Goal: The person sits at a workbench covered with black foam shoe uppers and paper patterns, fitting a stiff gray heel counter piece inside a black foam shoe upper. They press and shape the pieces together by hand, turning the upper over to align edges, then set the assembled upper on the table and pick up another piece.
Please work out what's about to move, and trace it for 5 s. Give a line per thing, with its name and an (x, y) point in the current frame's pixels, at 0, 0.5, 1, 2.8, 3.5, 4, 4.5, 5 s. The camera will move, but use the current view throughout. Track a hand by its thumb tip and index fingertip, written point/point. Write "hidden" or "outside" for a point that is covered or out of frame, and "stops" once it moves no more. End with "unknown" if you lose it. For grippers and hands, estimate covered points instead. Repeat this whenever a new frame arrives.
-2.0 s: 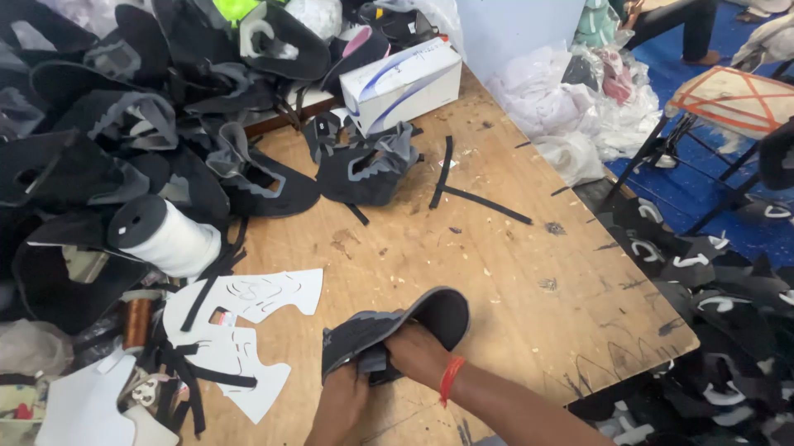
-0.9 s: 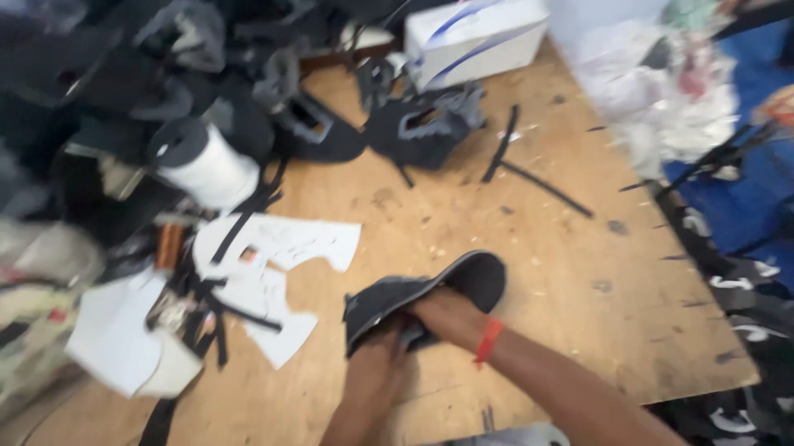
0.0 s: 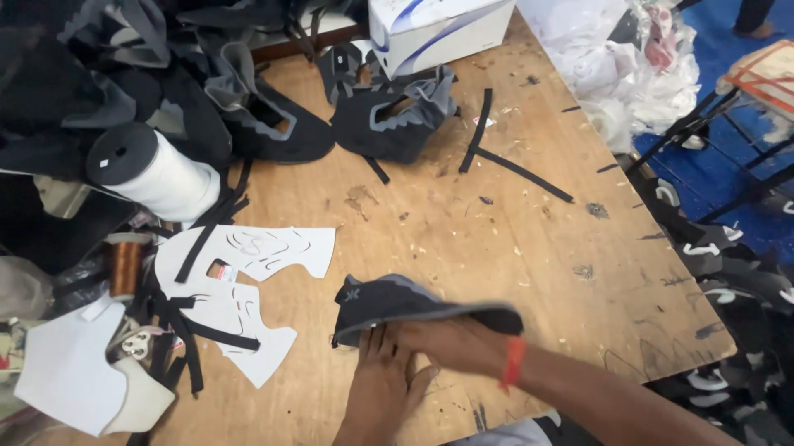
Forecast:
black shoe upper with gray lining: (416, 307) (413, 297) (397, 300) hidden hidden hidden hidden hidden
black shoe upper with gray lining: (392, 118) (392, 118) (392, 118) (375, 386) (425, 395) (403, 414) (392, 389) (390, 374)
left hand: (432, 373)/(402, 328) (448, 395)/(428, 356) (460, 410)/(439, 394) unknown
right hand: (419, 360)/(403, 352) (396, 356)/(374, 336) (403, 368)/(372, 353) (431, 360)/(433, 362) (499, 345)/(490, 319) outside/(432, 408) (485, 417)/(465, 391) (474, 411)/(462, 386)

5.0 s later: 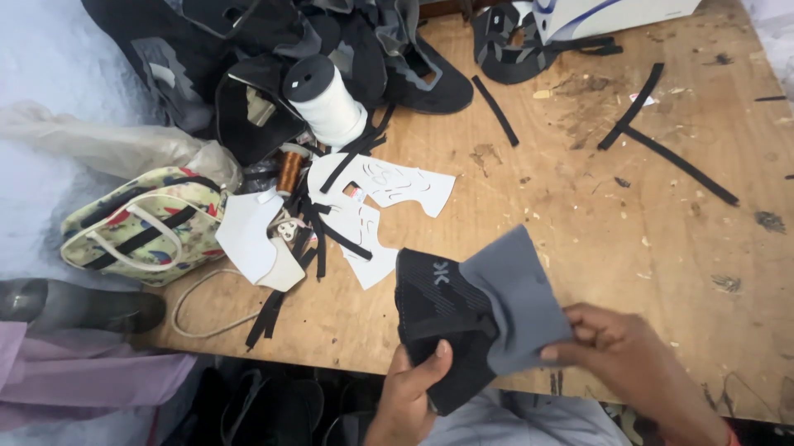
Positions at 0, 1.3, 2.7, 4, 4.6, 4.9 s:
black shoe upper with gray lining: (474, 316) (494, 231) (504, 237) (510, 211) (518, 237) (516, 242)
left hand: (445, 344)/(459, 321) (487, 291)/(484, 275) (502, 284)/(493, 253) (503, 286)/(492, 256) (510, 281)/(506, 258) (508, 262)/(503, 238)
right hand: (548, 354)/(541, 333) (514, 264)/(502, 242) (513, 260)/(511, 256) (507, 243)/(516, 242) (515, 264)/(511, 260) (517, 264)/(517, 257)

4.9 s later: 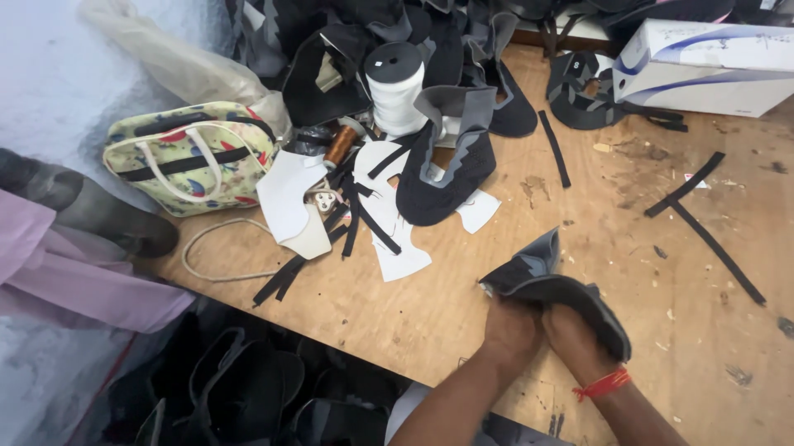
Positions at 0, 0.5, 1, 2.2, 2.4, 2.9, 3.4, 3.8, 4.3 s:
black shoe upper with gray lining: (556, 287) (555, 301) (567, 306) (530, 291) (526, 312) (535, 296) (542, 291) (534, 287) (557, 323)
left hand: (545, 305)/(546, 280) (542, 344)/(543, 312) (552, 337)/(551, 337) (500, 321)/(515, 303) (492, 356)/(510, 341) (519, 322)/(525, 299) (524, 319)/(539, 302) (514, 308)/(523, 291) (519, 355)/(532, 338)
right hand: (548, 309)/(549, 302) (544, 317)/(537, 300) (540, 338)/(534, 318) (548, 339)/(536, 299) (542, 346)/(525, 315) (554, 343)/(545, 318) (553, 346)/(550, 322) (558, 335)/(549, 315) (570, 353)/(564, 306)

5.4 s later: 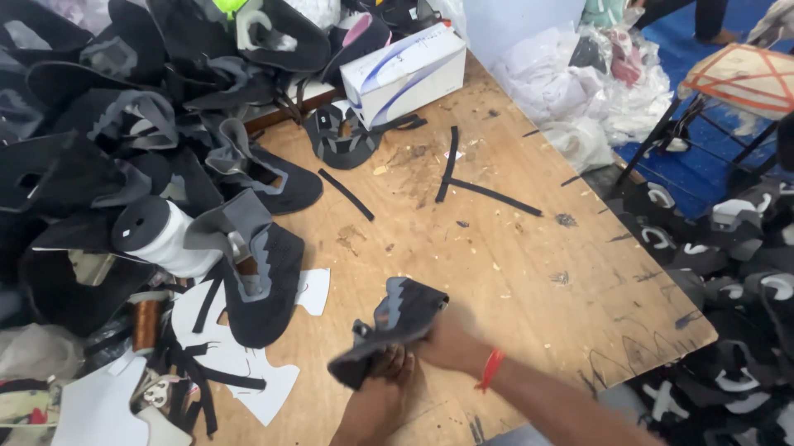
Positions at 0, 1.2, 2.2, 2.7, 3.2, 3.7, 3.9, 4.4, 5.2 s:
black shoe upper with gray lining: (395, 328) (318, 351) (316, 349) (322, 349) (321, 344) (328, 342) (341, 351) (339, 350) (357, 338)
left hand: (405, 393)/(408, 361) (328, 355)/(330, 342) (331, 355)/(332, 336) (337, 364)/(336, 349) (347, 358)/(341, 356) (346, 353)/(344, 335) (342, 383)/(342, 342) (367, 355)/(360, 318) (376, 341)/(373, 319)
right hand: (401, 336)/(385, 319) (348, 349)/(355, 348) (345, 347)/(349, 339) (349, 330)/(354, 327) (363, 332)/(350, 324) (365, 347)/(351, 331) (375, 339)/(365, 326) (383, 349)/(363, 337) (388, 339)/(379, 320)

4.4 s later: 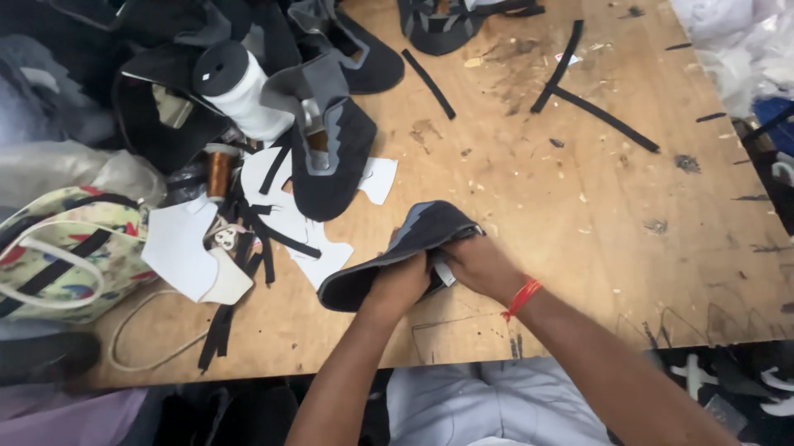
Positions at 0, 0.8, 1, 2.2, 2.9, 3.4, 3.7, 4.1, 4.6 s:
black shoe upper with gray lining: (403, 248) (422, 241) (413, 248) (411, 221) (418, 244) (418, 238) (414, 240) (422, 246) (415, 243)
left hand: (428, 260)/(429, 223) (440, 249)/(441, 228) (436, 252)/(426, 235) (444, 220)/(440, 210) (429, 249)/(431, 227) (426, 257)/(429, 238) (421, 263)/(432, 238) (427, 271)/(436, 234) (427, 234)/(432, 219)
right hand: (447, 258)/(430, 242) (454, 250)/(449, 231) (462, 255)/(455, 246) (449, 259)/(444, 255) (458, 254)/(452, 249) (447, 248)/(448, 244) (445, 251)/(449, 246) (461, 257)/(457, 245) (453, 255)/(443, 242)

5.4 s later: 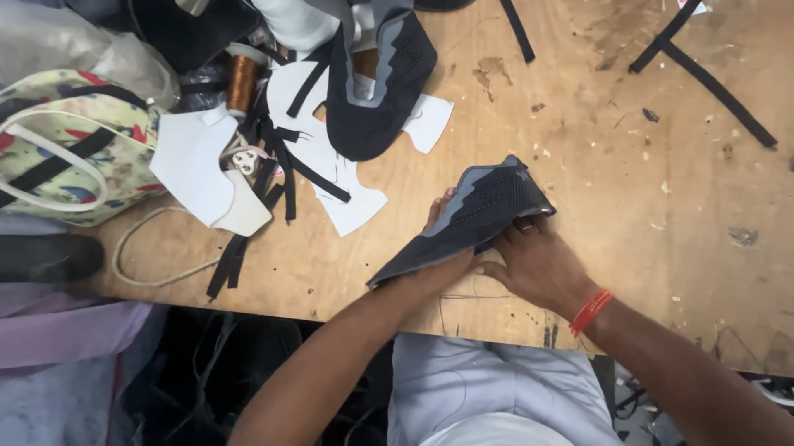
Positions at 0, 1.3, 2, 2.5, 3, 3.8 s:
black shoe upper with gray lining: (469, 221) (437, 257) (524, 215) (523, 227) (533, 206) (536, 198)
left hand: (486, 238)/(486, 200) (491, 286)/(499, 250) (468, 240)/(472, 228) (464, 237)/(468, 202) (467, 241)/(474, 219) (477, 243)/(481, 222)
right hand: (481, 266)/(490, 227) (482, 231)/(465, 203) (490, 231)/(474, 211) (509, 247)/(492, 231) (493, 220)/(493, 198) (506, 202)/(508, 196)

